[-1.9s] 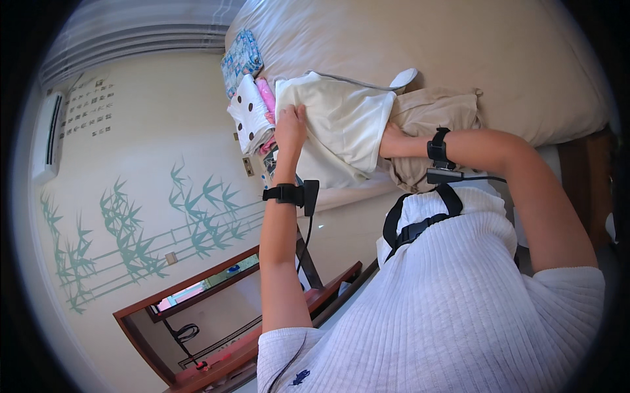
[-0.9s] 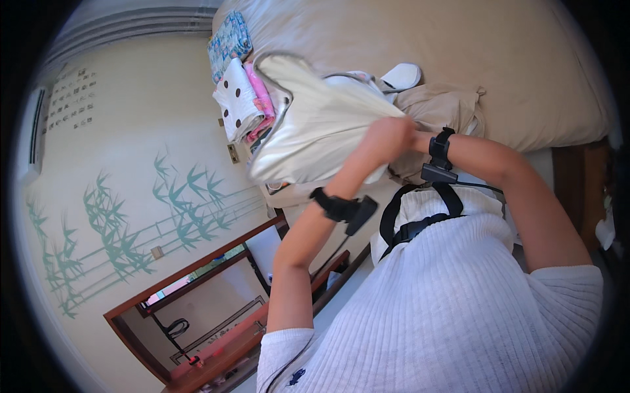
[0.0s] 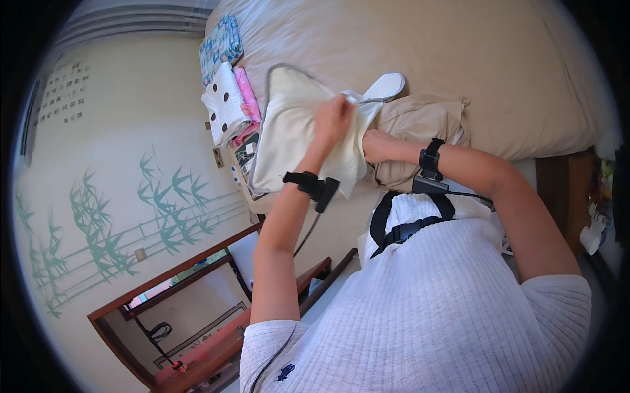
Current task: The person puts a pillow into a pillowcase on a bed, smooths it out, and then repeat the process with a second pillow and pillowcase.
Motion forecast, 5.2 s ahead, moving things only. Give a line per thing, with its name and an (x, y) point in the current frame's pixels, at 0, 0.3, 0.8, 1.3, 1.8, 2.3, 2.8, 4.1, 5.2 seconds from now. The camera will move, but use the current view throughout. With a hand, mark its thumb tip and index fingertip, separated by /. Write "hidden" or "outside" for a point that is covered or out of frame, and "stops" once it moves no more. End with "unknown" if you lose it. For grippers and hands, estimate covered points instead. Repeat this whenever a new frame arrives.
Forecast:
cream pillowcase with gray trim: (300, 130) (312, 108) (345, 69) (368, 73) (342, 91) (341, 94) (339, 101) (344, 119) (349, 125)
beige pillow: (413, 133) (405, 143) (403, 142) (422, 140) (400, 134) (389, 134) (369, 133) (357, 143) (363, 144)
left hand: (349, 108)/(345, 108) (343, 126)/(342, 126) (329, 133)/(327, 130) (386, 145)/(383, 140) (354, 135)/(351, 137) (342, 123)/(340, 122) (326, 137)/(337, 135) (346, 159)/(352, 157) (367, 172)/(371, 171)
right hand: (360, 156)/(361, 149) (364, 129)/(358, 120) (379, 95)/(375, 82) (386, 77)/(387, 72) (382, 121)/(373, 113) (370, 117)/(360, 109) (354, 137)/(346, 131) (336, 124)/(339, 127) (339, 135)/(343, 136)

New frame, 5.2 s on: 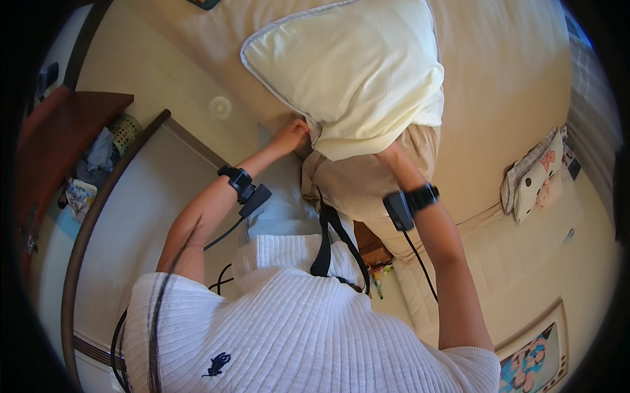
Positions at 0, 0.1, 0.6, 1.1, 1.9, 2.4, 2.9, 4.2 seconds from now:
cream pillowcase with gray trim: (352, 74) (352, 72) (327, 53) (308, 39) (335, 48) (320, 41) (320, 41) (342, 52)
beige pillow: (369, 172) (370, 175) (372, 146) (388, 165) (385, 149) (363, 190) (371, 187) (376, 185)
left hand: (305, 129)/(306, 129) (300, 134)/(301, 129) (336, 143)/(332, 129) (326, 154)/(320, 138) (344, 217)/(339, 212) (352, 234)/(364, 224) (338, 184)/(343, 156) (402, 137)/(411, 123)
right hand: (367, 121)/(359, 113) (390, 143)/(386, 132) (382, 193)/(371, 190) (429, 205)/(416, 192) (420, 180)/(409, 169) (367, 199)/(364, 190) (387, 211)/(389, 201) (399, 140)/(407, 124)

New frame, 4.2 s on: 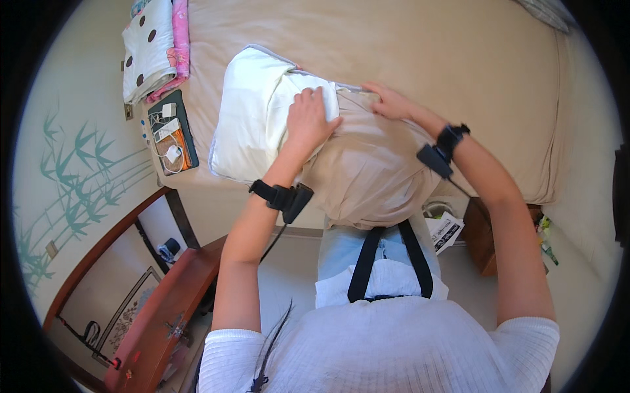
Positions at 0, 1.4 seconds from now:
cream pillowcase with gray trim: (264, 113) (296, 110)
beige pillow: (369, 162) (397, 149)
left hand: (334, 108)/(325, 93) (218, 59)/(207, 61)
right hand: (371, 104)/(362, 86) (445, 112)/(445, 112)

